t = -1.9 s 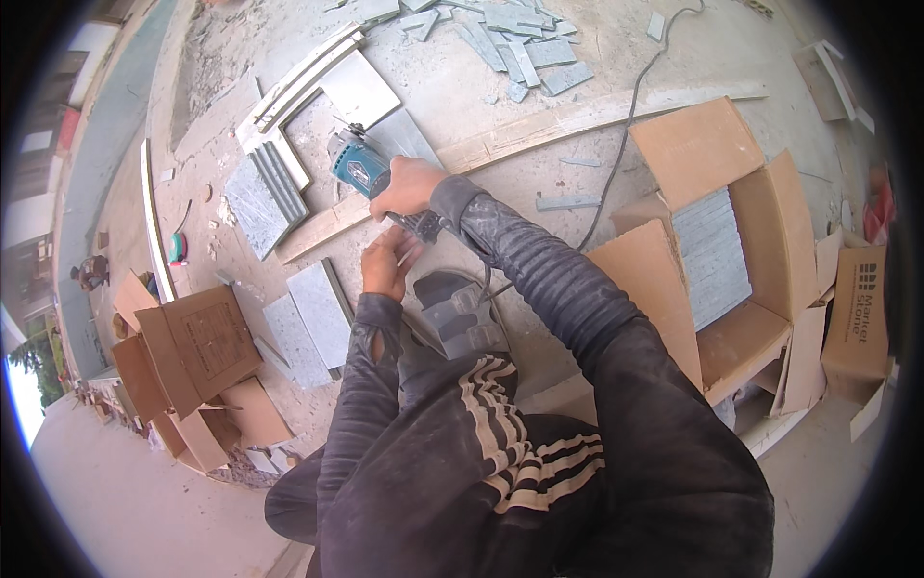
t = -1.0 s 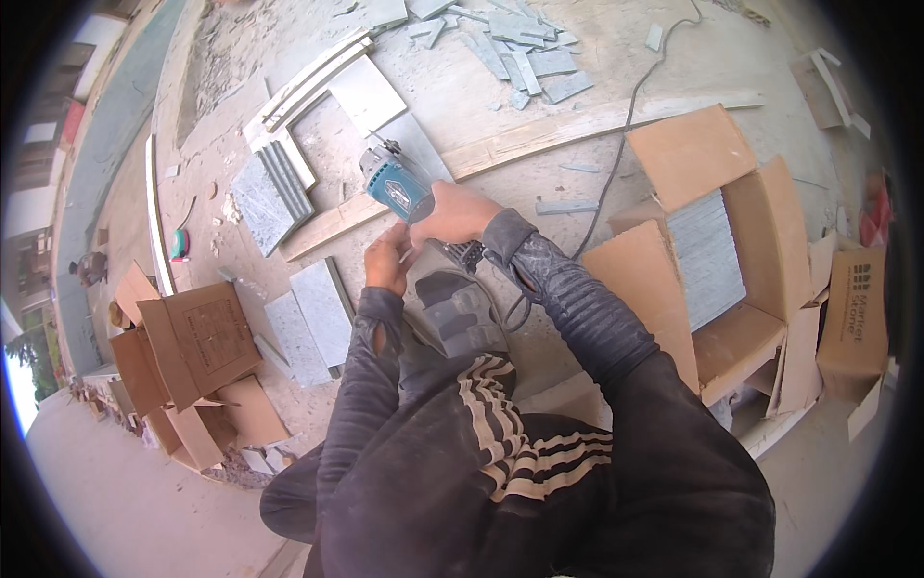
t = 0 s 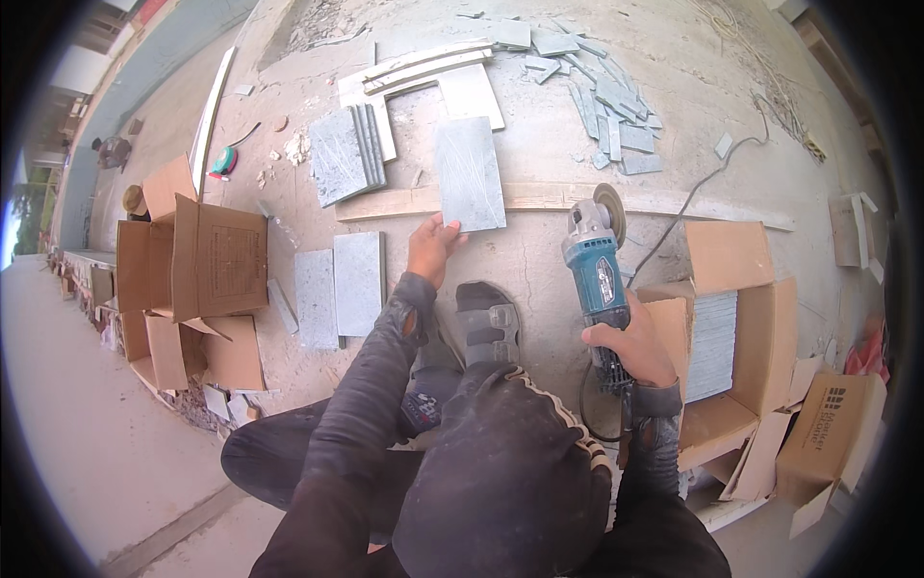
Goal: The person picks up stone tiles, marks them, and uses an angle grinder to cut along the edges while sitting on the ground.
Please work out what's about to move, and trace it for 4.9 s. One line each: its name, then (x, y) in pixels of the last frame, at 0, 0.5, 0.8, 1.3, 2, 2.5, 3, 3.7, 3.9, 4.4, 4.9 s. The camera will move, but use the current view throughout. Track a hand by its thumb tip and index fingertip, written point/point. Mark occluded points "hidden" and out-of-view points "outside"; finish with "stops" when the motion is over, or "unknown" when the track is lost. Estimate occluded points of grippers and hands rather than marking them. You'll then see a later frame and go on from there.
teal angle grinder: (601, 286) (583, 278) (582, 269) (582, 267) (580, 264) (584, 258) (621, 252) (633, 241) (635, 242) (628, 240) (626, 236)
grey stone tile: (469, 173) (337, 152) (324, 158) (333, 156) stops
grey stone tile: (315, 298) (315, 298) (315, 298) (315, 298) (315, 298) (297, 288) (451, 212) (494, 208) (495, 208) (503, 184) (506, 177)
left hand: (454, 225)/(455, 216) (329, 194)/(337, 190) (318, 200)/(325, 197) (328, 193)/(320, 192) (355, 337)/(301, 307) (296, 332)/(293, 309) (404, 241)/(462, 227) (484, 255)/(484, 249) (485, 257)/(482, 250) (498, 223)/(500, 222) (490, 224)/(498, 229)
right hand: (590, 332)/(598, 302) (578, 323)/(582, 295) (579, 315)/(585, 289) (579, 311)/(586, 289) (579, 304)/(581, 287) (582, 298)/(584, 280) (618, 288)/(618, 276) (630, 272)/(630, 264) (629, 275)/(629, 267) (622, 272)/(625, 260) (619, 270)/(621, 257)

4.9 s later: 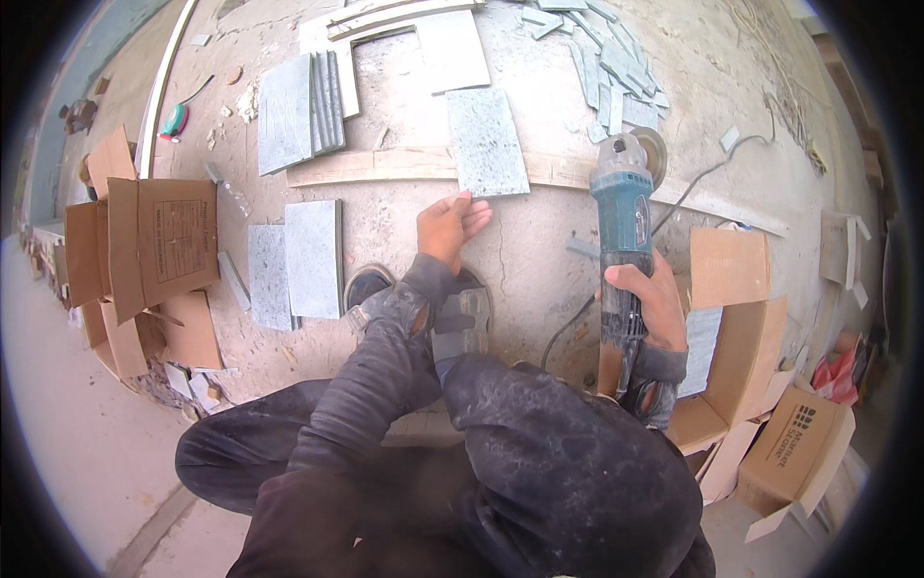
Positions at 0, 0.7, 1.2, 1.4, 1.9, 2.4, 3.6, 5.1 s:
teal angle grinder: (625, 231) (459, 176) (440, 184) (445, 186) (439, 188) (445, 152) (463, 158) (487, 172)
grey stone tile: (487, 142) (499, 138) (487, 139) (495, 143) (491, 144) (499, 142) (504, 137) (482, 114)
left hand: (464, 193)/(473, 199) (442, 207)/(445, 207) (422, 206)/(432, 202) (427, 199)/(439, 194) (430, 194)/(442, 189) (439, 191)/(450, 187) (437, 195)/(449, 192) (443, 186)/(450, 191)
right hand: (613, 272)/(615, 252) (449, 232)/(474, 207) (425, 239)/(459, 218) (429, 239)/(464, 218) (420, 246)/(461, 221) (427, 198)/(458, 185) (454, 210)/(476, 203) (473, 224)/(498, 206)

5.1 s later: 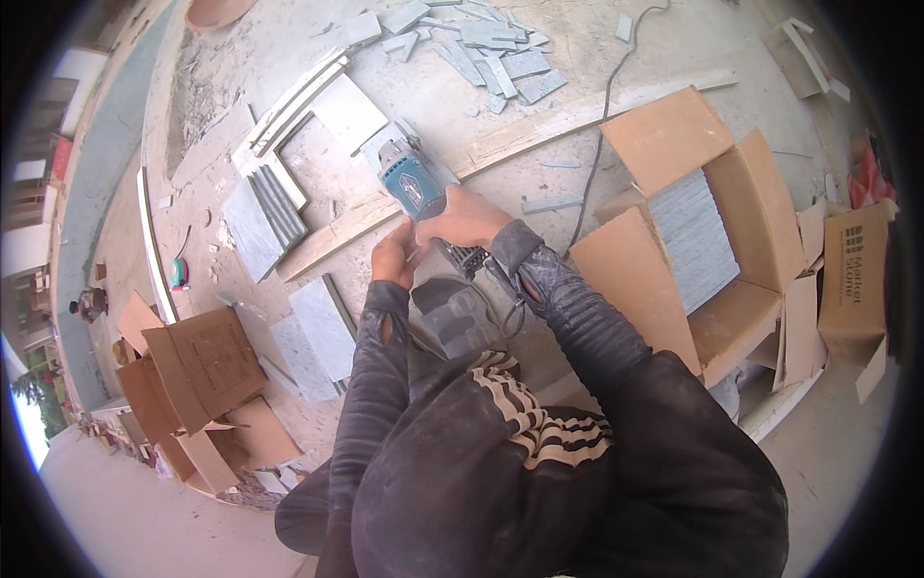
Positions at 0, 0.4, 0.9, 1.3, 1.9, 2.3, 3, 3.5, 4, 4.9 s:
teal angle grinder: (417, 192) (379, 179) (366, 187) (370, 185) (425, 221) (493, 258) (517, 229) (494, 226) (491, 219) (497, 209)
grey stone tile: (387, 150) (414, 151) (403, 153) (408, 153) (412, 160) (402, 168) (248, 241) stops
grey stone tile: (300, 360) (300, 360) (300, 360) (300, 360) (300, 360) (300, 360) (300, 360) (300, 360) (300, 360) (298, 333)
left hand: (401, 221)/(412, 222) (400, 224)/(411, 221) (393, 236)/(402, 232) (393, 233)/(404, 231) (396, 227)/(407, 226) (410, 211)/(416, 210) (281, 272)/(284, 265) (268, 261)/(266, 266) (333, 362)/(303, 369) (272, 400)/(309, 356)
right hand: (423, 239)/(447, 213) (393, 223)/(414, 196) (381, 230)/(400, 199) (384, 228)/(403, 202) (444, 266)/(460, 225) (507, 309)/(512, 268) (530, 279)/(529, 248) (509, 276)/(510, 250) (501, 262)/(505, 242) (512, 254)/(514, 234)

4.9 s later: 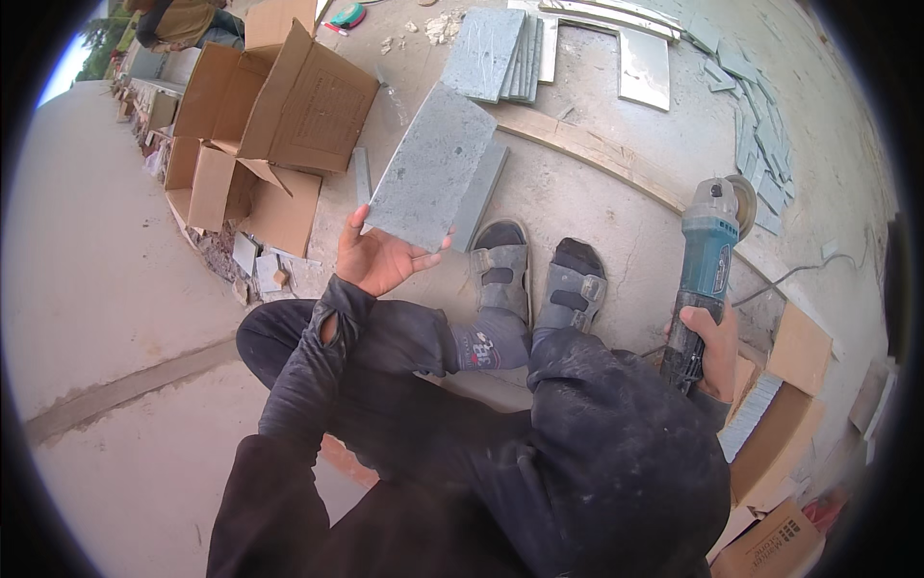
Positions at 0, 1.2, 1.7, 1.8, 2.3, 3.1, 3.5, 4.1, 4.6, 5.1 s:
teal angle grinder: (705, 272) (731, 284) (730, 281) (729, 282) (732, 281) (747, 301) (747, 299) (747, 297) (746, 291) (684, 223)
grey stone tile: (432, 166) (612, 178) (629, 166) (629, 166) (627, 157) (643, 186) (640, 185) (639, 142) (623, 152) (622, 146)
left hand: (361, 201)/(428, 195) (570, 199)/(587, 216) (594, 184)/(610, 195) (595, 183)/(609, 193) (619, 186)/(612, 180) (633, 243)/(617, 199) (622, 238)/(590, 191) (621, 181)/(613, 166) (604, 183)/(602, 186) (593, 182)/(595, 187)
right hand: (689, 311)/(689, 294) (715, 316)/(715, 301) (714, 314)/(714, 296) (713, 314)/(714, 297) (716, 312)/(716, 298) (730, 332)/(729, 318) (732, 328)/(731, 316) (731, 329)/(729, 318) (730, 325)/(730, 310) (662, 254)/(669, 239)

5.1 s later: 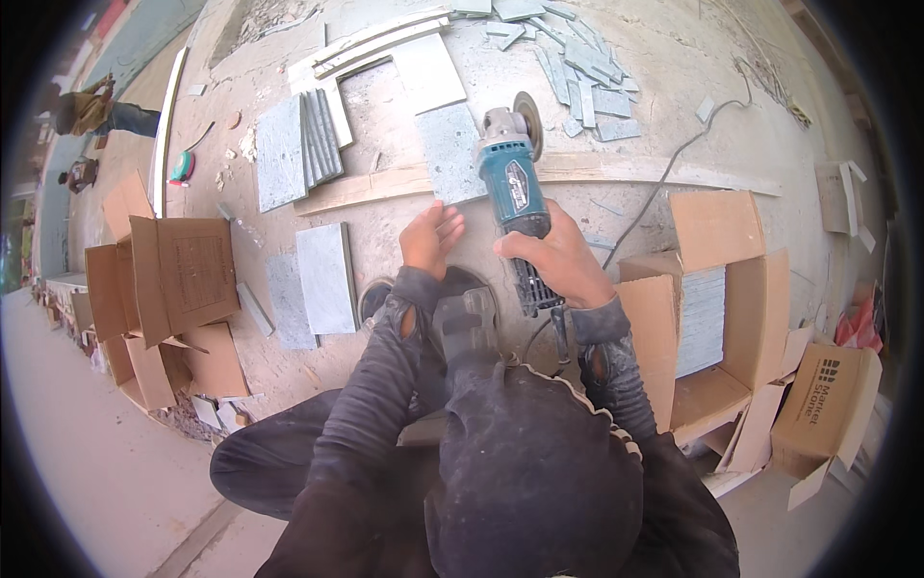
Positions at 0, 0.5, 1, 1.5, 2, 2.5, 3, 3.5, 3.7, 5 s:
teal angle grinder: (515, 198) (414, 192) (415, 201) (412, 176) (433, 199) (430, 168) (450, 208) (442, 160) (444, 172) (411, 159)
grey stone tile: (452, 153) (455, 149) (454, 148) (455, 146) (456, 149) (465, 144) (454, 143) (466, 139) (462, 142) (452, 141)
left hand: (435, 205)/(443, 207) (416, 224)/(425, 217) (413, 219)/(424, 212) (415, 212)/(426, 206) (426, 227)/(432, 216) (419, 212)/(427, 208) (422, 208)/(432, 207) (422, 209)/(432, 206) (422, 208)/(432, 206) (417, 218)/(427, 213)
right hand: (503, 242)/(514, 219) (404, 245)/(440, 218) (404, 247)/(441, 227) (400, 221)/(435, 205) (429, 252)/(453, 232) (417, 212)/(443, 200) (447, 261)/(474, 234) (430, 202)/(451, 197) (442, 219)/(465, 210) (410, 203)/(436, 178)

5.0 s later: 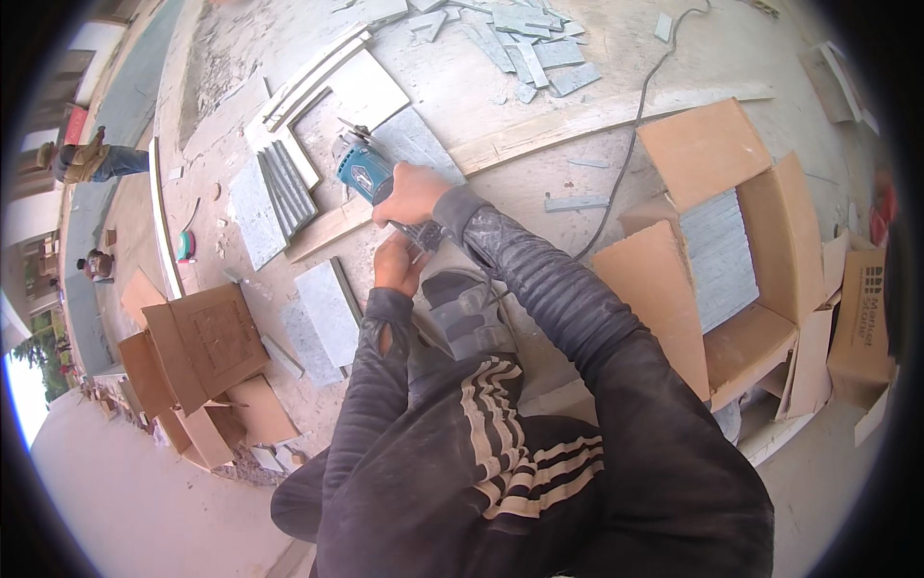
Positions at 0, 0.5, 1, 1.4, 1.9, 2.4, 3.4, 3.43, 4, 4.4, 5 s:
teal angle grinder: (374, 179) (376, 175) (427, 212) (497, 255) (555, 233) (527, 225) (522, 218) (522, 217) (527, 214) (558, 197) (579, 180)
grey stone tile: (417, 146) (419, 144) (417, 152) (414, 158) (325, 183) (249, 216) stops
grey stone tile: (308, 344) (308, 344) (308, 344) (308, 344) (308, 344) (308, 344) (308, 344) (308, 344) (279, 347) (391, 218) (426, 185)
left hand: (404, 231)/(413, 223) (406, 230)/(415, 222) (407, 222)/(419, 217) (417, 205)/(429, 208) (333, 227)/(339, 218) (259, 245)/(265, 242) (363, 367)/(307, 347) (364, 366)/(307, 347) (264, 389)/(291, 350) (349, 267)/(400, 226) (424, 223)/(427, 227)
right hand: (383, 222)/(407, 189) (386, 217)/(408, 192) (448, 265)/(468, 222) (509, 309)/(519, 265) (563, 291)/(566, 253) (540, 280)/(542, 248) (532, 267)/(537, 241) (534, 267)/(537, 241) (540, 263)/(542, 239) (565, 246)/(568, 218) (584, 228)/(589, 209)

